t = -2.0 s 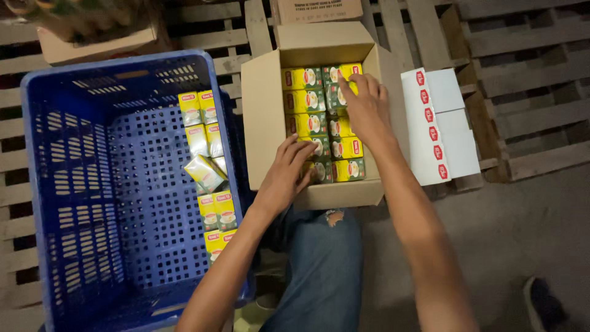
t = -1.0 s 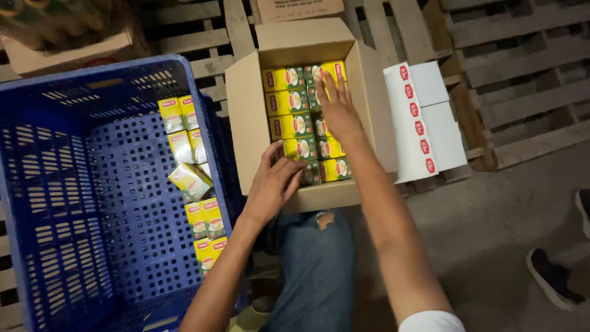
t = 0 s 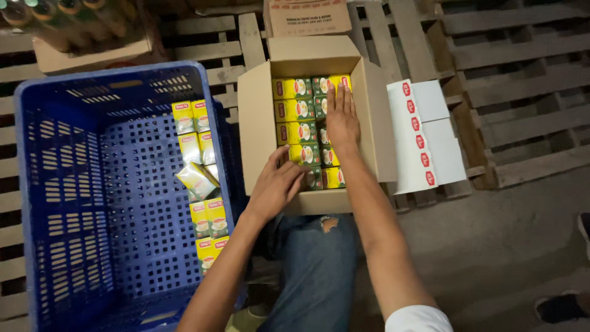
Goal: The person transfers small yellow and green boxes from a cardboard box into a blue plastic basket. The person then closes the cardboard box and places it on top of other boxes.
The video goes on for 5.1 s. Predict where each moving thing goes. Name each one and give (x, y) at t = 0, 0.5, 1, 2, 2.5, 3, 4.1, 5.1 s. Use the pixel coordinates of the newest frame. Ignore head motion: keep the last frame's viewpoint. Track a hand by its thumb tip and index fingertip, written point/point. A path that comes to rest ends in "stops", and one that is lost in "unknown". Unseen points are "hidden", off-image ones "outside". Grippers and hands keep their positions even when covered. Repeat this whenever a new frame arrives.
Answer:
small yellow and green tea box: (196, 180) (196, 180) (196, 180) (196, 180) (194, 176) (197, 170) (292, 184) (338, 121)
left hand: (303, 176)/(309, 171) (300, 176)/(311, 169) (289, 177)/(305, 158) (175, 196)/(165, 186) (221, 171)/(182, 175) (218, 176)/(188, 170) (286, 206)/(271, 157) (314, 217)/(316, 181)
right hand: (334, 119)/(333, 89) (332, 130)/(331, 91) (317, 147)/(316, 143) (317, 146)/(314, 141) (315, 144)/(316, 140) (310, 145)/(311, 145) (317, 209)/(316, 165) (345, 135)/(330, 115)

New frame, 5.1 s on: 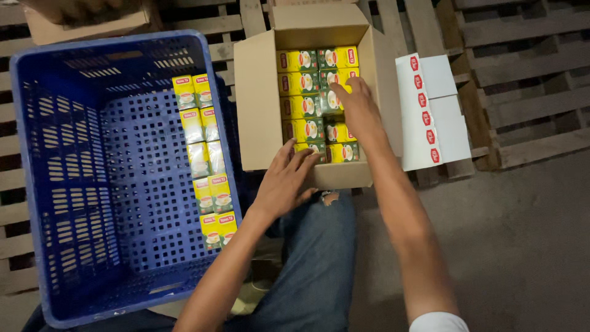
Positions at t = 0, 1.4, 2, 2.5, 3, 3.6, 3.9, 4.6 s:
small yellow and green tea box: (220, 193) (220, 193) (220, 193) (220, 193) (220, 193) (219, 191) (211, 190) (210, 187)
left hand: (315, 191)/(318, 155) (315, 190)/(318, 161) (313, 193)/(316, 162) (278, 209)/(277, 181) (211, 207)/(199, 189) (231, 195)/(206, 181) (229, 194)/(200, 176) (226, 197)/(200, 181)
right hand: (347, 111)/(333, 89) (330, 125)/(332, 83) (328, 125)/(336, 79) (305, 145)/(304, 146) (316, 147)/(309, 147) stops

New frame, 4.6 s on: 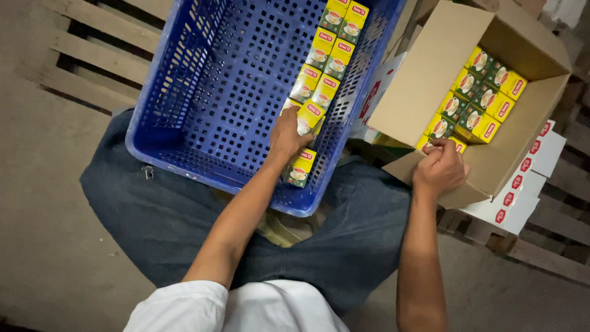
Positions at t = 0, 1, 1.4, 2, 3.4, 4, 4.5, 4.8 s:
small yellow and green tea box: (308, 119) (321, 112) (416, 135) (511, 165) (462, 143) (454, 144) (466, 144) (466, 144)
left hand: (311, 136)/(298, 107) (321, 128)/(302, 88) (403, 150)/(393, 98) (473, 174)/(530, 127) (445, 157)/(446, 152) (422, 175)/(427, 157) (424, 173)/(425, 156) (426, 175)/(439, 158)
right hand: (442, 147)/(432, 145) (437, 144)/(432, 140) (443, 163)/(440, 151) (481, 174)/(504, 139) (455, 156)/(465, 119) (439, 153)/(447, 140) (455, 160)/(454, 157) (469, 160)/(468, 163)

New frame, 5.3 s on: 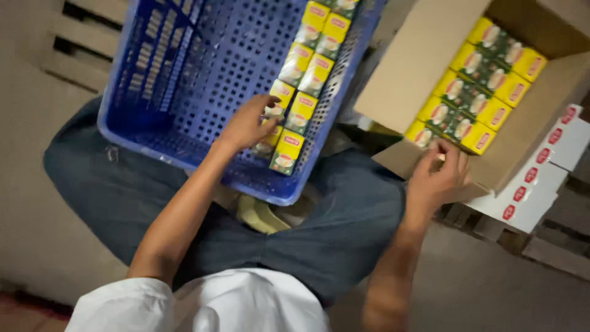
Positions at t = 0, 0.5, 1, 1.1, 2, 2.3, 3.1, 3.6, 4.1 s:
small yellow and green tea box: (287, 152) (291, 153) (296, 149) (294, 141) (373, 175) (406, 175) (482, 151) (488, 157) (461, 151)
left hand: (276, 120)/(279, 100) (276, 178)/(302, 122) (280, 169)/(299, 127) (287, 173)/(298, 114) (363, 186)/(415, 104) (425, 157)/(456, 112) (429, 160)/(445, 148) stops
right hand: (439, 143)/(436, 144) (442, 144)/(428, 141) (441, 147)/(428, 144) (439, 146)/(428, 147) (381, 194)/(389, 184) (409, 196)/(421, 183) (469, 168)/(480, 138) (483, 170)/(484, 138) (450, 166)/(464, 133)

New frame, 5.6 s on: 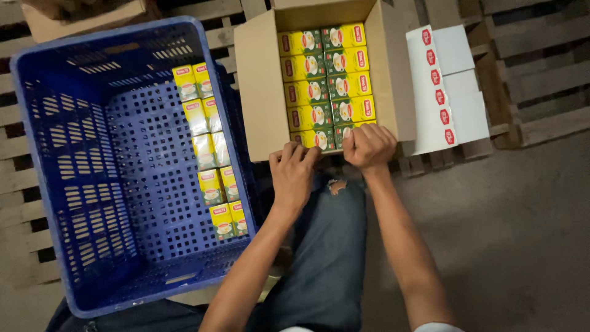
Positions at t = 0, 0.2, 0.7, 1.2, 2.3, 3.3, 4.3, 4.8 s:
small yellow and green tea box: (221, 221) (221, 221) (221, 221) (232, 210) (193, 223) (296, 140) (351, 13) (348, 21)
left hand: (314, 151)/(316, 155) (318, 154)/(317, 154) (255, 181)/(251, 166) (235, 201)/(215, 195) (203, 229)/(188, 220) (297, 168)/(285, 121) (329, 141)/(317, 115) (328, 142)/(317, 115)
right hand: (348, 131)/(357, 145) (350, 129)/(358, 140) (342, 127)/(346, 136) (319, 126)/(324, 138) (320, 125)/(324, 135) (302, 161)/(298, 118) (365, 33)/(339, 3) (356, 37)/(346, 11)

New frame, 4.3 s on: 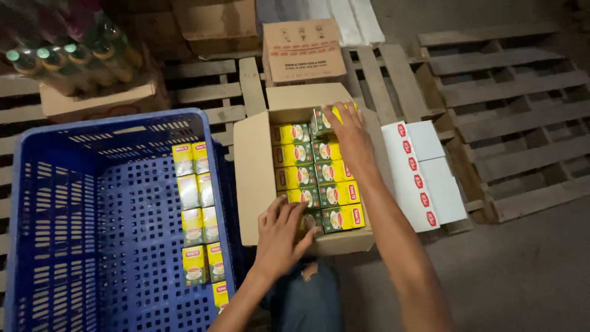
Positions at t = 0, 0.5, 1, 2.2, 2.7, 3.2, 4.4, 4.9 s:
small yellow and green tea box: (194, 265) (194, 265) (194, 265) (194, 265) (194, 265) (200, 254) (154, 251) (279, 239)
left hand: (316, 230)/(306, 203) (315, 229)/(305, 203) (310, 227)/(307, 207) (308, 237)/(309, 220) (176, 267)/(171, 253) (213, 264)/(184, 257) (160, 277)/(130, 260) (266, 273)/(249, 228)
right hand: (347, 131)/(325, 109) (340, 134)/(331, 114) (339, 157)/(332, 123) (320, 196)/(315, 192) (329, 192)/(324, 189) (334, 193)/(325, 187) (336, 188)/(326, 186) (296, 275)/(295, 222)

